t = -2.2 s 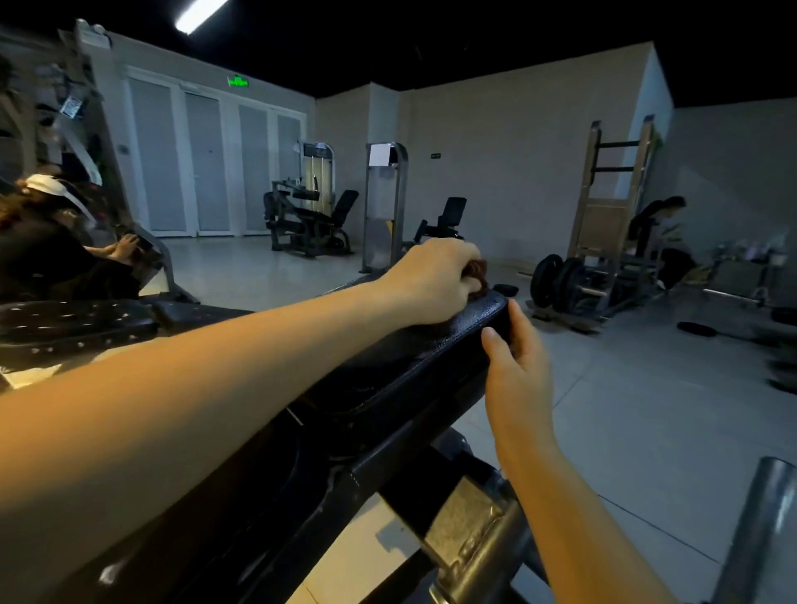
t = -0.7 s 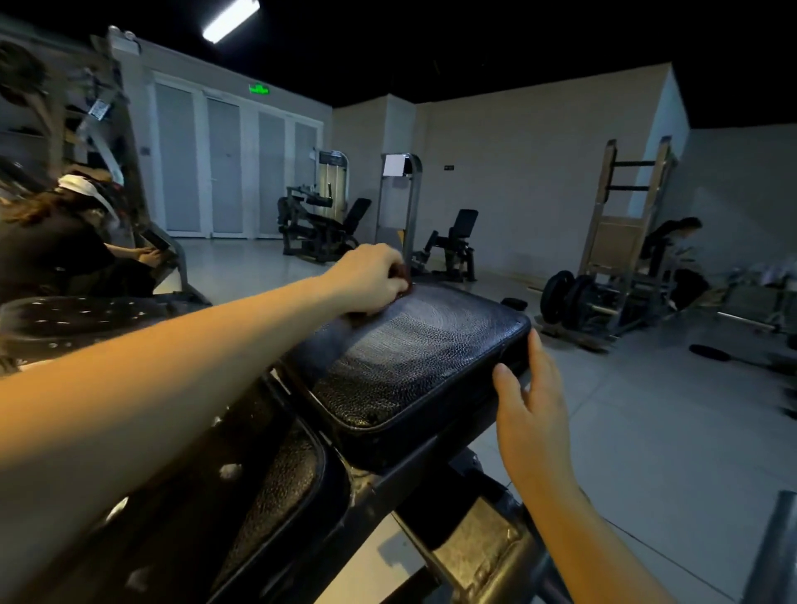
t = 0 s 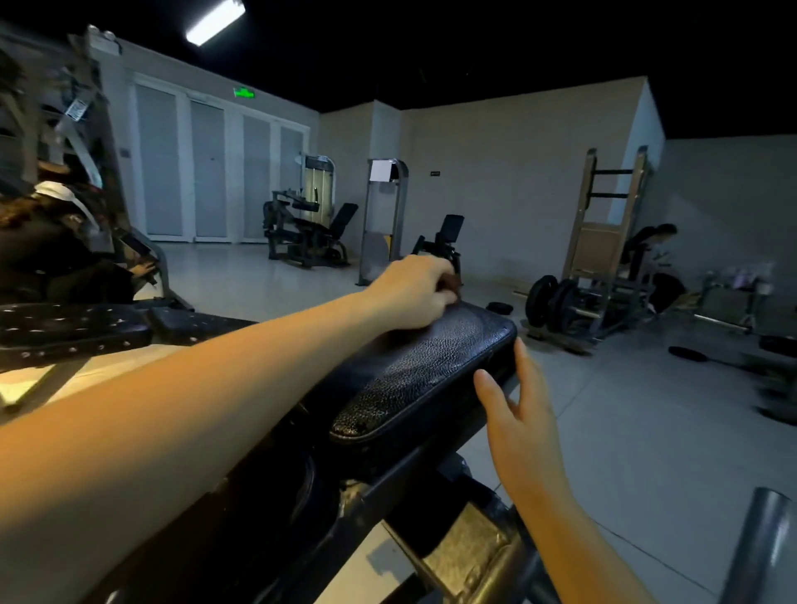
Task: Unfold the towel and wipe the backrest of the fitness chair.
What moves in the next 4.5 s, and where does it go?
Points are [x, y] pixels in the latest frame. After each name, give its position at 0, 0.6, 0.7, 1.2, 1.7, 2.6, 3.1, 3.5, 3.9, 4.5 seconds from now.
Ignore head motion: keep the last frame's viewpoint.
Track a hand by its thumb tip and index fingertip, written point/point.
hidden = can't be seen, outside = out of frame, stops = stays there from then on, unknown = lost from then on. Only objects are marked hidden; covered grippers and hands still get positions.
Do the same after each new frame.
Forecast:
small reddish-brown towel: [448, 285] [428, 276] [437, 298] [470, 294] [450, 280] [360, 320] [392, 339] [465, 307] [375, 293] [381, 290]
left hand: [455, 295]/[452, 291] [433, 284]/[429, 279] [444, 307]/[443, 303] [474, 304]/[473, 303] [455, 290]/[449, 288] [373, 328]/[369, 326] [401, 353]/[400, 348] [470, 314]/[465, 314] [383, 304]/[380, 299] [388, 300]/[385, 295]

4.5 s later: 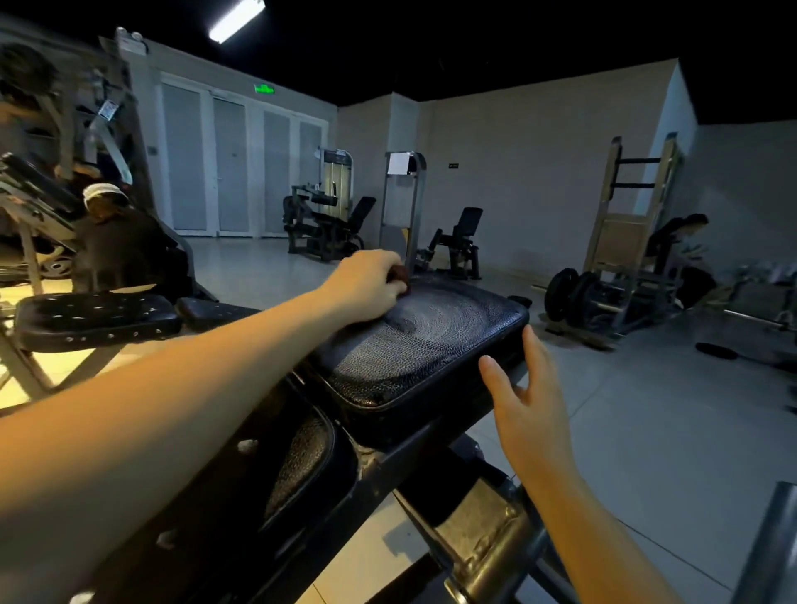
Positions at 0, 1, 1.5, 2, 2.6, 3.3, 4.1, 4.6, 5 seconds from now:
small reddish-brown towel: [397, 276] [377, 300] [414, 296] [449, 294] [402, 284] [421, 266] [395, 327] [415, 343] [446, 310]
left hand: [404, 286]/[401, 282] [385, 310]/[381, 307] [424, 307]/[422, 305] [457, 303]/[456, 303] [412, 293]/[408, 291] [428, 276]/[425, 273] [404, 341]/[403, 337] [420, 355]/[426, 347] [450, 318]/[448, 313]

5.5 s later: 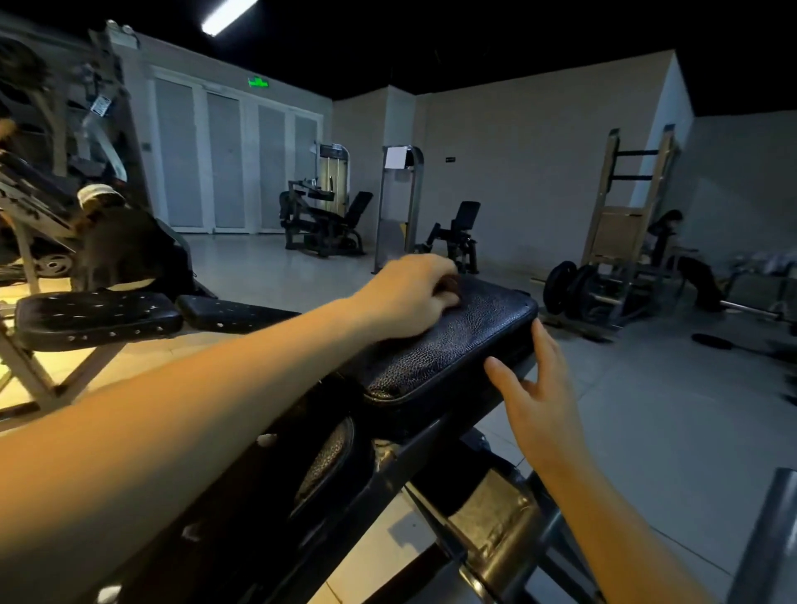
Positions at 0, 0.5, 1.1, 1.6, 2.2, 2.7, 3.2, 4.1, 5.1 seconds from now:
small reddish-brown towel: [446, 288] [441, 272] [481, 287] [485, 274] [497, 287] [494, 293] [491, 290] [456, 265] [453, 278]
left hand: [454, 296]/[449, 291] [450, 284]/[447, 280] [486, 297]/[483, 296] [492, 282]/[491, 278] [499, 295]/[499, 294] [499, 305]/[497, 304] [495, 301]/[493, 298] [464, 276]/[460, 274] [466, 290]/[464, 286]

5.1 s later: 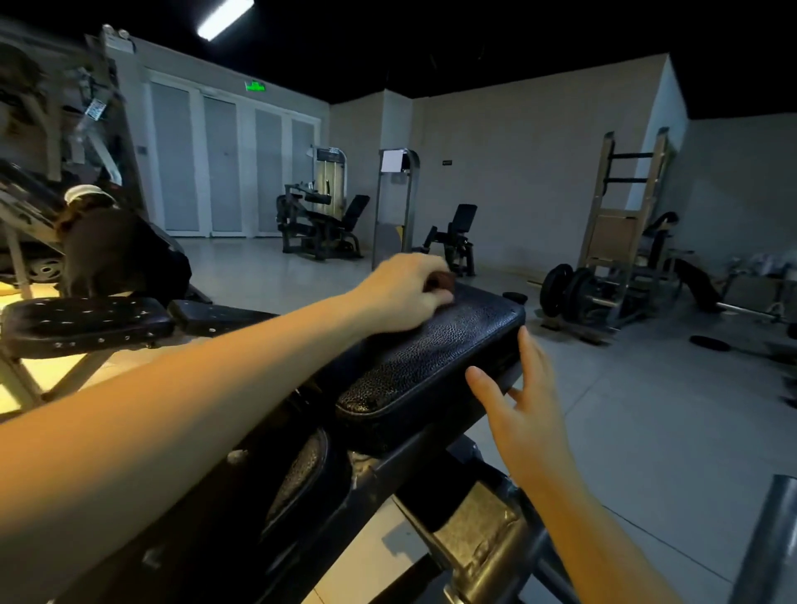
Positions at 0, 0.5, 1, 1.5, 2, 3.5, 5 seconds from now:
small reddish-brown towel: [438, 284] [435, 282] [411, 278] [414, 273] [422, 266] [398, 276] [403, 311]
left hand: [452, 296]/[450, 292] [444, 294]/[440, 291] [423, 287]/[416, 284] [424, 280]/[420, 278] [427, 278]/[423, 276] [404, 285]/[396, 284] [396, 319]/[405, 312]

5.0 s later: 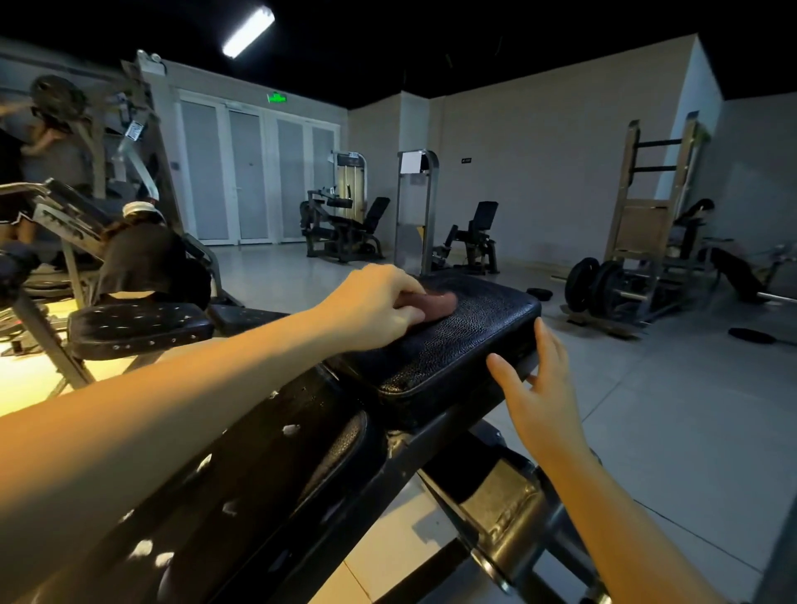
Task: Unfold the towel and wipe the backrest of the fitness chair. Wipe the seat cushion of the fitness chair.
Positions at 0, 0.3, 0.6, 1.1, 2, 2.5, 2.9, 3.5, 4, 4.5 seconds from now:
small reddish-brown towel: [427, 305] [408, 305] [472, 325] [446, 303] [521, 291] [521, 292] [454, 272] [522, 389] [464, 519] outside
left hand: [421, 313]/[429, 306] [394, 310]/[400, 311] [463, 325]/[474, 316] [428, 305]/[437, 310] [503, 292]/[510, 301] [504, 290]/[509, 299] [450, 273]/[449, 278] [519, 376]/[524, 373] [463, 495]/[455, 469] outside
right hand: [489, 352]/[532, 311] [490, 355]/[533, 312] [489, 354]/[527, 311] [486, 356]/[531, 312] [483, 355]/[524, 312] [486, 352]/[524, 308] [493, 367]/[532, 314] [589, 344]/[552, 344] [512, 510]/[483, 472] [398, 601]/[385, 578]

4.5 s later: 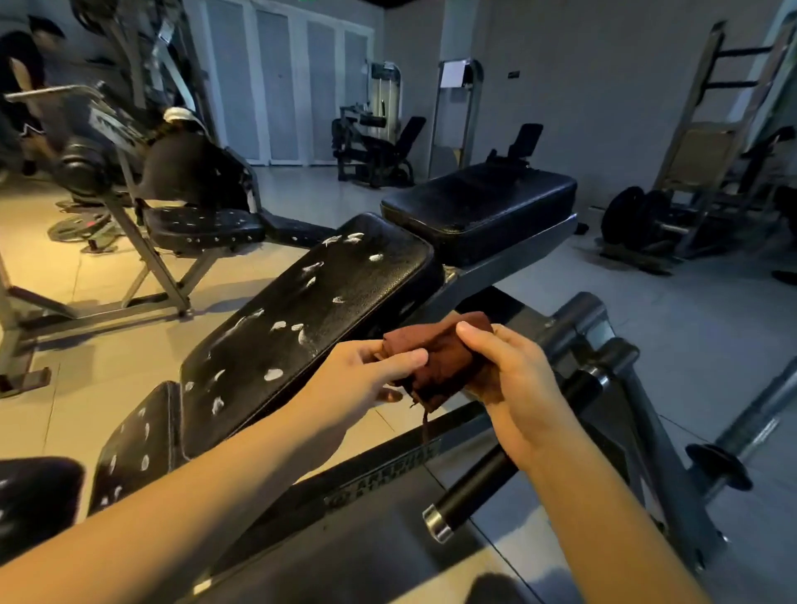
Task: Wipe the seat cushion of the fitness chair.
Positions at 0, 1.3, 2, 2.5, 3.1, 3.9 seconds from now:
small reddish-brown towel: [438, 356] [415, 328] [404, 342] [420, 321] [390, 344] [424, 313]
left hand: [421, 351]/[426, 361] [297, 373]/[296, 362] [304, 374]/[299, 338] [326, 350]/[334, 310] [323, 349]/[334, 321] [322, 353]/[335, 321]
right hand: [460, 332]/[448, 332] [429, 297]/[427, 296] [407, 312]/[409, 310] [421, 295]/[423, 295] [385, 322]/[386, 321] [423, 292]/[423, 297]

